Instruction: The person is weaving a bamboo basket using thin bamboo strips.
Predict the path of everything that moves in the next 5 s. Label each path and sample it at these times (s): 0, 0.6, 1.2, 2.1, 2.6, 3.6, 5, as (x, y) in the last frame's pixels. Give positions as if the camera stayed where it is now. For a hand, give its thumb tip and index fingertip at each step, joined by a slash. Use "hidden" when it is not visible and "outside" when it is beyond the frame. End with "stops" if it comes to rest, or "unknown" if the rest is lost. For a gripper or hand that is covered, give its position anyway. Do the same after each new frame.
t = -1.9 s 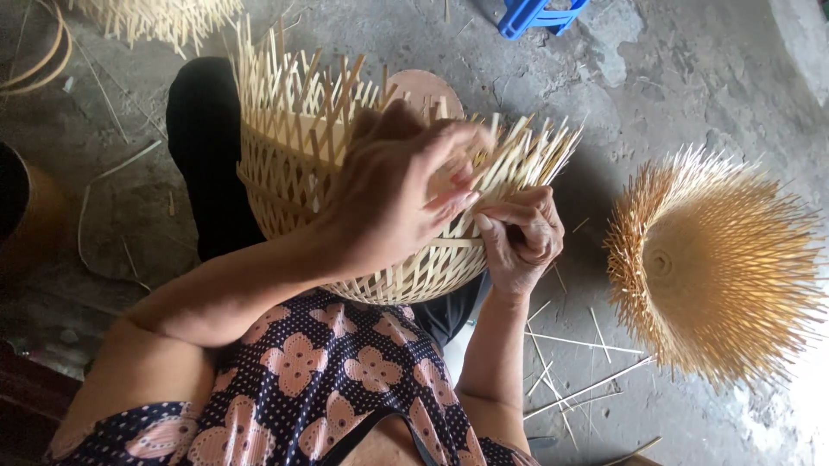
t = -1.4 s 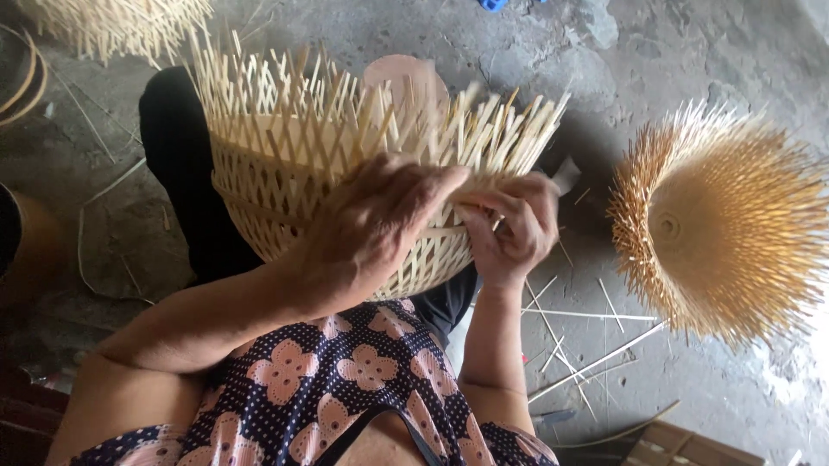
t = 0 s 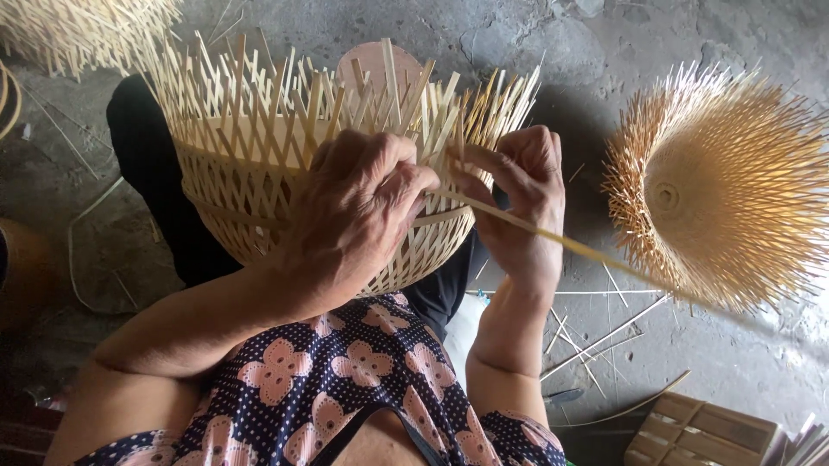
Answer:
open-lattice bamboo basket: (339, 171) (341, 169) (343, 169) (340, 171) (337, 167) (343, 181) (328, 185)
long thin bamboo strip: (596, 255) (540, 221) (620, 283) (613, 296) (518, 164) (520, 165) hidden
left hand: (418, 194)/(418, 182) (423, 194)/(421, 182) (423, 204)/(419, 182) (427, 196)/(418, 186) (423, 182)/(417, 178) (450, 167)/(437, 148) (384, 238)/(354, 206)
right hand: (452, 172)/(460, 151) (475, 177)/(487, 154) (445, 162)/(459, 152) (427, 178)/(448, 159) (430, 209)/(444, 195) (459, 174)/(473, 177) (430, 207)/(443, 202)

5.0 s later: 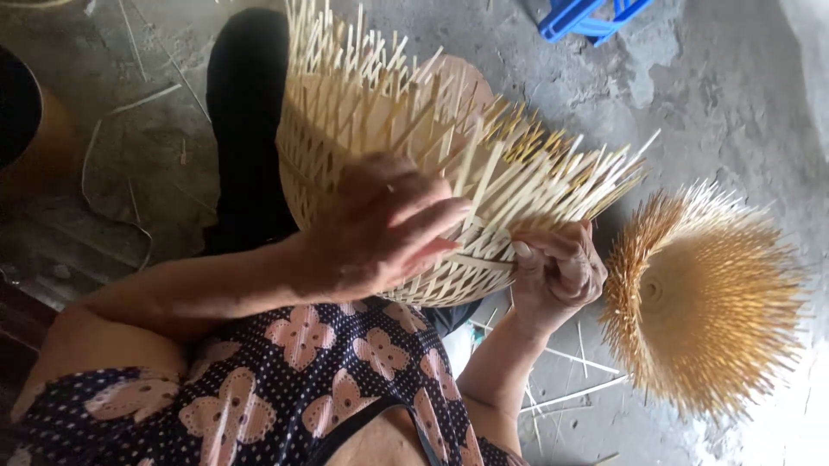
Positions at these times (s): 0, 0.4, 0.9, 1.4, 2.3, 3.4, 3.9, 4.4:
open-lattice bamboo basket: (427, 181) (423, 184) (429, 188) (429, 193) (403, 187) (459, 199) (446, 191) (449, 185)
long thin bamboo strip: hidden hidden hidden hidden hidden hidden (633, 259) (669, 324)
left hand: (462, 247)/(462, 211) (457, 237)/(447, 212) (443, 176)/(468, 122) (454, 195)/(466, 119) (452, 207)/(469, 154) (516, 214)/(546, 166) (498, 242)/(528, 227) (501, 247)/(513, 229)
right hand: (511, 232)/(523, 232) (502, 232)/(515, 234) (503, 233)/(519, 235) (504, 239)/(516, 238) (481, 231)/(472, 231) (523, 244)/(537, 246) (514, 241)/(525, 238) (573, 250)/(594, 242)

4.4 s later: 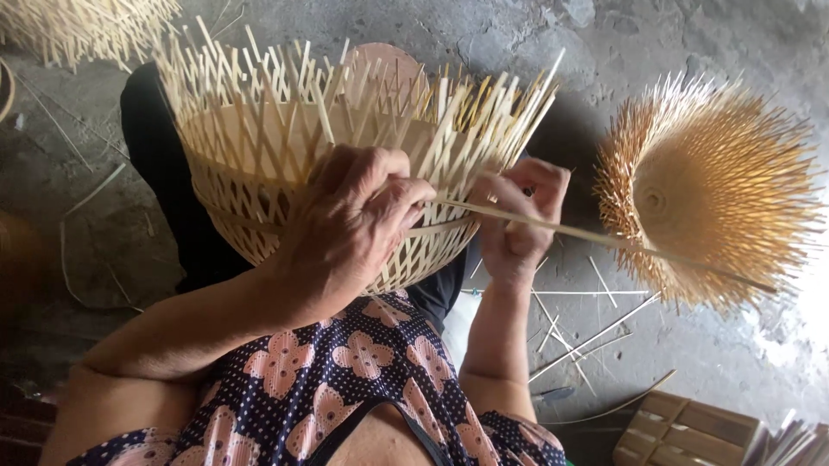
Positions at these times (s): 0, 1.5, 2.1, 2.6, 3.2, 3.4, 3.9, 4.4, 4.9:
open-lattice bamboo basket: (343, 168) (352, 173) (351, 173) (354, 172) (347, 169) (342, 172) (356, 174) (424, 187) (440, 186)
long thin bamboo strip: (596, 238) (618, 290) (602, 267) (558, 297) (574, 208) (576, 198) (554, 142) (543, 163) (520, 175)
left hand: (420, 213)/(419, 192) (419, 212)/(414, 191) (423, 214)/(421, 194) (425, 215)/(420, 196) (420, 207)/(421, 185) (419, 202)/(417, 185) (422, 179)/(407, 183) (540, 253)/(562, 230) (406, 191)/(411, 176)
right hand: (490, 194)/(508, 179) (444, 186)/(460, 165) (445, 208)/(460, 176) (431, 191)/(457, 176) (419, 227)/(435, 217) (507, 194)/(504, 180) (475, 177)/(492, 182) (443, 224)/(448, 223) (405, 235)/(415, 222)

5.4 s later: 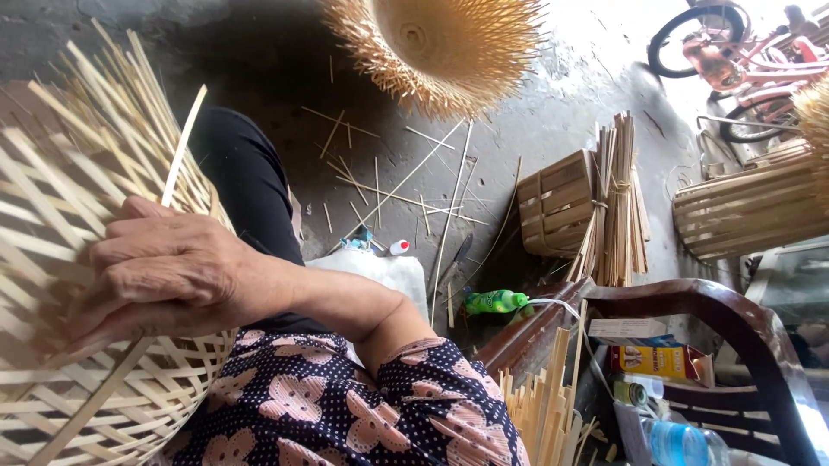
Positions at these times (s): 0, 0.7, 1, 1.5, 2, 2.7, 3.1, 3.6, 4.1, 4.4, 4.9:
open-lattice bamboo basket: (91, 265) (37, 325) (48, 348) (59, 358) (51, 367) (27, 382) (24, 368) (35, 347) (89, 356) (85, 359) (63, 384)
long thin bamboo strip: (179, 155) hidden hidden hidden hidden hidden (236, 198) (322, 226) (317, 249) (326, 273) (302, 282)
left hand: (273, 245)/(258, 239) outside (65, 323)/(5, 340) (92, 344)/(71, 374) (98, 327)/(70, 376) (126, 328)/(38, 356) (179, 332)/(127, 329) (180, 315)/(136, 316) (163, 315)/(149, 299) (173, 325)/(148, 303) (167, 324)/(153, 304)
right hand: (97, 346)/(100, 322) (214, 230)/(216, 236) (188, 270)/(214, 254) (196, 284)/(218, 265) (185, 289)/(206, 273) (173, 294)/(187, 282) (179, 287)/(191, 276) (234, 224)/(218, 210) (254, 224)/(244, 214) (209, 264)/(193, 245) (184, 295)/(154, 288)

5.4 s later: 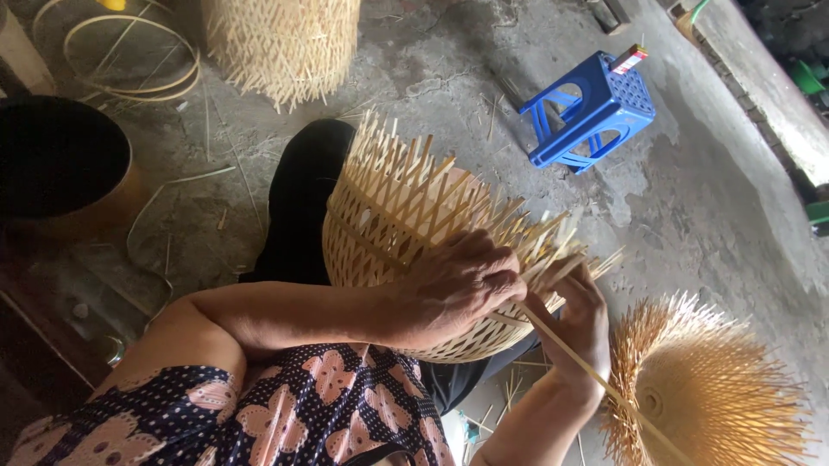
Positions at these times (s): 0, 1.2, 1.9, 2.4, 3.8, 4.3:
open-lattice bamboo basket: (443, 256) (458, 248) stops
long thin bamboo strip: (609, 388) hidden (628, 318) hidden hidden hidden
left hand: (504, 299)/(515, 292) (508, 305)/(505, 284) (522, 294)/(512, 277) (458, 224)/(467, 208) (480, 255)/(476, 242) (500, 264)/(506, 241)
right hand: (512, 293)/(524, 283) (511, 300)/(525, 292) (552, 291)/(566, 299) (544, 301)/(550, 304) (513, 293)/(526, 300) (510, 293)/(525, 298)

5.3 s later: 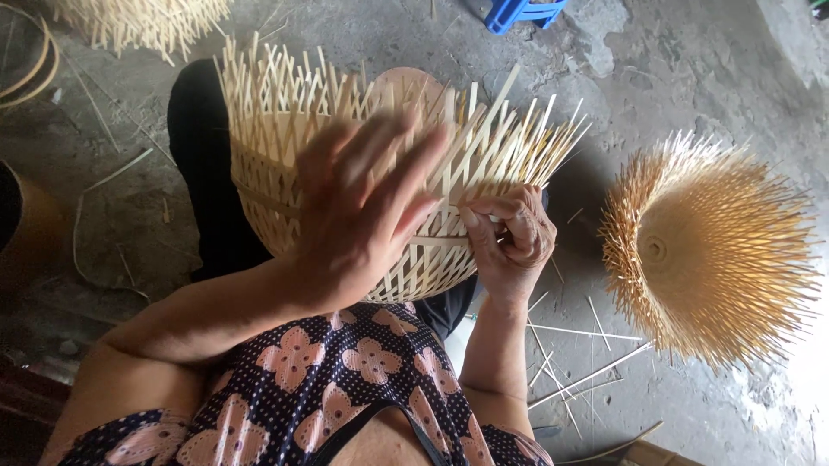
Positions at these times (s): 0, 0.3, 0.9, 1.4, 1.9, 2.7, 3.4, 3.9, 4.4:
long thin bamboo strip: hidden (540, 223) (570, 248) (573, 262) (570, 262) (572, 292) (576, 291) (551, 274) (578, 321)
left hand: (441, 192)/(434, 142) (440, 237)/(455, 194) (448, 222)/(450, 202) (447, 216)/(444, 201) (441, 221)/(447, 212) (440, 217)/(444, 202) (444, 225)/(447, 208) (452, 224)/(448, 212) (451, 225)/(448, 213)
right hand: (459, 209)/(474, 208) (506, 242)/(513, 244) (505, 194)/(514, 180) (497, 196)/(526, 163) (527, 227)/(537, 201) (498, 195)/(501, 174) (466, 201)/(506, 172) (460, 212)/(481, 199) (457, 207)/(487, 188)

